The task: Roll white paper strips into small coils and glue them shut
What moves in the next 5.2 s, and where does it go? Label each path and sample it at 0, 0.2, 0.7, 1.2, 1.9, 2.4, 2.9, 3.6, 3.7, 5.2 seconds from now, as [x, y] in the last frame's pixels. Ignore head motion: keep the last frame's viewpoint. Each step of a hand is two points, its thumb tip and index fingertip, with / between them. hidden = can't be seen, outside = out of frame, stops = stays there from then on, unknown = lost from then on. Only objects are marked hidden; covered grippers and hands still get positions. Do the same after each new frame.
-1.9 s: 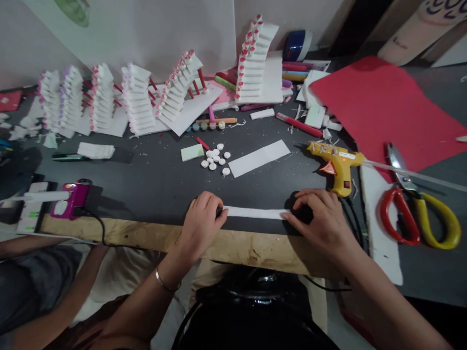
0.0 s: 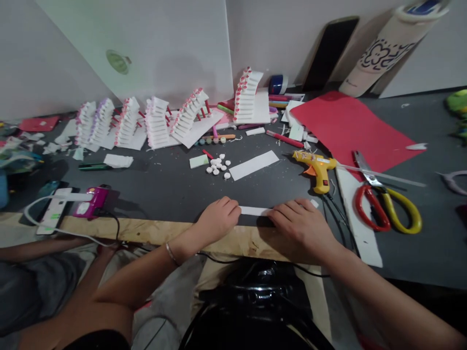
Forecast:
left hand: [237, 216]/[234, 217] [243, 217]/[242, 211] [239, 208]/[244, 209] [235, 206]/[234, 208] [229, 202]/[234, 206] [231, 208]/[231, 209] [235, 203]/[233, 203] [234, 203]/[236, 204] [235, 203]/[238, 204] [234, 205]/[233, 207]
right hand: [276, 216]/[270, 218] [274, 212]/[275, 220] [267, 209]/[267, 213] [266, 209]/[266, 210] [278, 210]/[269, 210] [290, 223]/[267, 210] [275, 207]/[275, 212] [276, 206]/[275, 208] [275, 207]/[271, 209] [274, 206]/[275, 211]

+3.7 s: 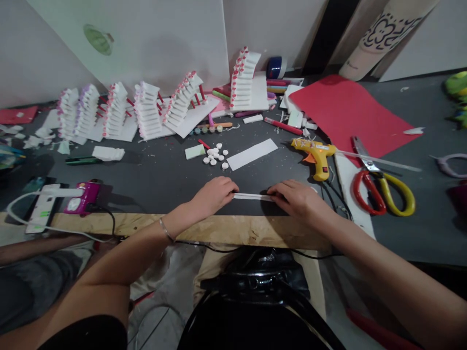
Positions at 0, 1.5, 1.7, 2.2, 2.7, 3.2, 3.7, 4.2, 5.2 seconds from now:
narrow folded white paper strip: [252, 196] [253, 198] [252, 197] [255, 191] [263, 141] [265, 151] [266, 147] [260, 147] [249, 151]
left hand: [233, 193]/[237, 194] [232, 195]/[231, 197] [233, 196]/[232, 199] [232, 194]/[234, 197] [256, 155]/[257, 149] [260, 171]/[268, 171] [263, 164]/[269, 168] [254, 149]/[250, 165] [245, 150]/[249, 149]
right hand: [274, 195]/[270, 197] [273, 195]/[274, 199] [272, 195]/[274, 201] [276, 189]/[275, 194] [277, 113]/[280, 117] [271, 119]/[272, 124] [278, 112]/[279, 121] [282, 110]/[277, 123] [245, 152]/[246, 159]

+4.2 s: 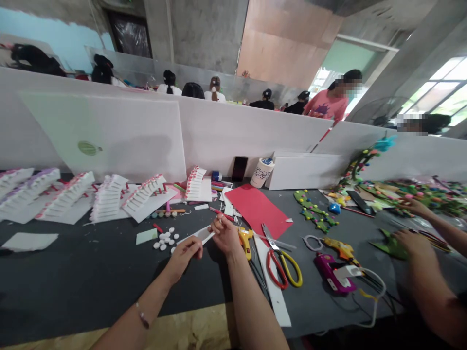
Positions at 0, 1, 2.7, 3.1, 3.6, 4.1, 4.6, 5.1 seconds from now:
narrow folded white paper strip: [207, 239] [200, 243] [199, 249] [203, 240] [207, 238] [206, 237] stops
left hand: [203, 242]/[200, 254] [195, 244]/[200, 241] [194, 236]/[189, 257] [190, 234]/[196, 229] [197, 237]/[204, 227] [200, 238]/[206, 230] [190, 232]/[202, 227] [192, 235]/[202, 230]
right hand: [220, 215]/[219, 222] [196, 244]/[198, 248] [203, 238]/[211, 244] [207, 229]/[208, 234] [208, 227]/[209, 232] [205, 228]/[207, 232] [204, 230]/[206, 234] [197, 240]/[197, 241]

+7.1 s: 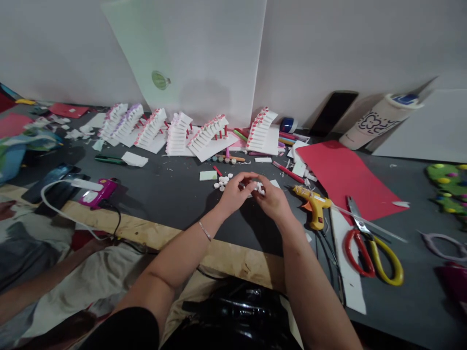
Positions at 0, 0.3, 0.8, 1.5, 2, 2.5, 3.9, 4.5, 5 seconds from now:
narrow folded white paper strip: [258, 187] [256, 187] [233, 202] [233, 221] [245, 224] stops
left hand: [255, 183]/[257, 180] [253, 181]/[252, 182] [219, 192]/[215, 193] [230, 224]/[234, 221] [234, 222]/[234, 222] [236, 220]/[235, 224] [228, 216]/[226, 220] [227, 217]/[229, 219] [227, 221]/[228, 224]
right hand: [253, 192]/[251, 178] [251, 189]/[253, 173] [249, 207]/[251, 188] [243, 224]/[240, 227] [254, 224]/[255, 230] [258, 225]/[259, 230] [265, 224]/[265, 227] [267, 225]/[262, 227] [270, 233]/[261, 229]

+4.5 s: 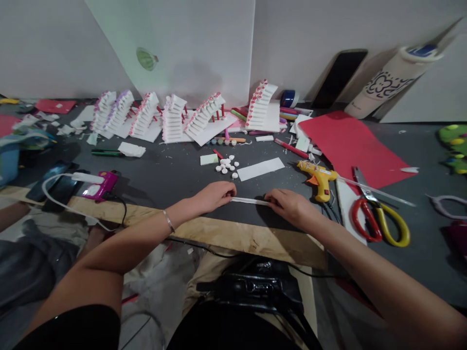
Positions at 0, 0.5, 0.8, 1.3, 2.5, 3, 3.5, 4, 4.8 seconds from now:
narrow folded white paper strip: [250, 200] [250, 202] [251, 203] [273, 184] [293, 156] [308, 170] [307, 172] [301, 164] [294, 169]
left hand: [231, 198]/[233, 200] [230, 202]/[232, 205] [232, 201]/[233, 203] [253, 192]/[256, 192] [267, 177]/[270, 177] [265, 175]/[264, 174] [264, 174]/[264, 176] [270, 174]/[264, 176] [263, 168]/[259, 170]
right hand: [271, 203]/[266, 205] [275, 209]/[265, 208] [270, 203]/[270, 208] [296, 174]/[299, 174] [275, 165]/[272, 168] [273, 166]/[278, 169] [272, 168]/[276, 171] [271, 167]/[271, 173] [263, 172]/[261, 174]

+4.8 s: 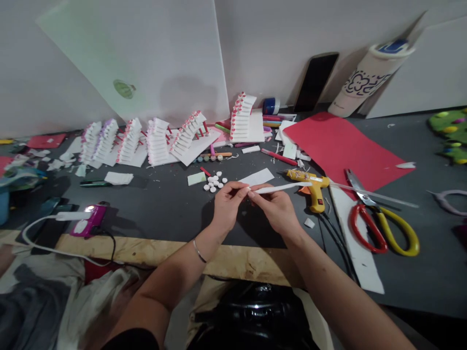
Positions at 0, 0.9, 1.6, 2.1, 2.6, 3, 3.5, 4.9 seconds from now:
narrow folded white paper strip: [281, 187] [285, 185] [286, 192] [283, 196] [284, 195] [275, 197] [272, 193] [268, 195]

